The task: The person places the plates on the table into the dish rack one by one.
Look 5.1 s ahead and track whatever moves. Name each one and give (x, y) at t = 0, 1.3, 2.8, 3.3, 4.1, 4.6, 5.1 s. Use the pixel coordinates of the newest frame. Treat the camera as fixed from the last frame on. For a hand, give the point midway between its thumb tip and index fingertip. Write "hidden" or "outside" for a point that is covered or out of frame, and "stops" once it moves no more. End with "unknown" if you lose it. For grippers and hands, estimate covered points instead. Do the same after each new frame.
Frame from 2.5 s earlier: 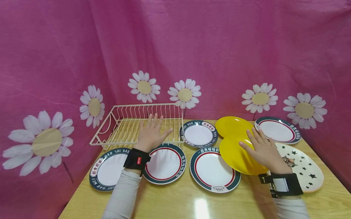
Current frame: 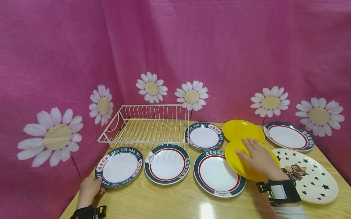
small white plate with teal lettered rim: (120, 167) (105, 162) (160, 135) (168, 135) (172, 133) (169, 130) (167, 124)
left hand: (106, 179) (87, 160) (143, 129) (150, 129) (150, 132) (148, 133) (139, 138)

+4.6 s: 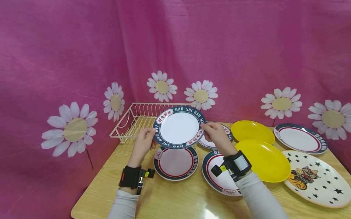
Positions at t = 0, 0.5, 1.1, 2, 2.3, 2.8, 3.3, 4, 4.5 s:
small white plate with teal lettered rim: (179, 127) (178, 122) (171, 117) (167, 115) (159, 115) (147, 118) (144, 118) (140, 121) (137, 123)
left hand: (159, 130) (149, 134) (135, 137) stops
right hand: (203, 128) (201, 122) (192, 116) (182, 114) (174, 112) (161, 113) (156, 112) (148, 110) (146, 106)

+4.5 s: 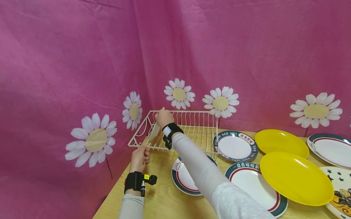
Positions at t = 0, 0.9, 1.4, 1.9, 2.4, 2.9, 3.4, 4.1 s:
right hand: (162, 114) (156, 117) (156, 120) (159, 119) (169, 118) (192, 126) (220, 130) (269, 146)

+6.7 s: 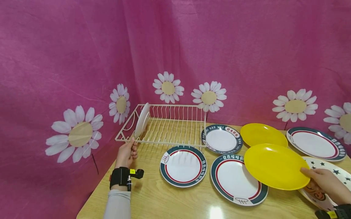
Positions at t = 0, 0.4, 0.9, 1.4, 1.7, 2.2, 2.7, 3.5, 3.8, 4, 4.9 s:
yellow plate: (277, 167) (279, 158) (268, 143) (244, 133) (227, 127) (208, 121) (186, 117) (161, 118) (160, 119) (159, 120) (154, 124)
right hand: (298, 170) (300, 165) (287, 150) (263, 136) (247, 129) (226, 120) (203, 114) (175, 111) (171, 111) (171, 111) (162, 111)

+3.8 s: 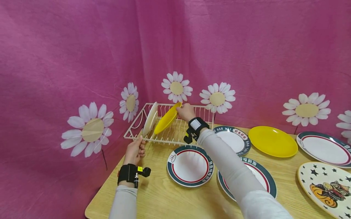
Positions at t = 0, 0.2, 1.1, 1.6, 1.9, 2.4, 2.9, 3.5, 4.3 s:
yellow plate: (168, 119) (167, 119) (162, 123) (160, 123) stops
right hand: (179, 110) (179, 111) (170, 110) (166, 112) (165, 115) (161, 119) (160, 121) (172, 116) (213, 115)

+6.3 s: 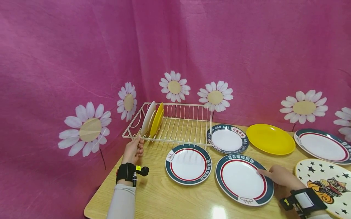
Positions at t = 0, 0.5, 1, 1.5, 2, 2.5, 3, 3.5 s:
large white plate with teal rim and red ring: (245, 179) (245, 179) (254, 175) (258, 159) (239, 134) (210, 120) (185, 117) (177, 119)
right hand: (260, 172) (262, 176) (270, 169) (275, 156) (257, 133) (227, 118) (201, 113) (191, 113)

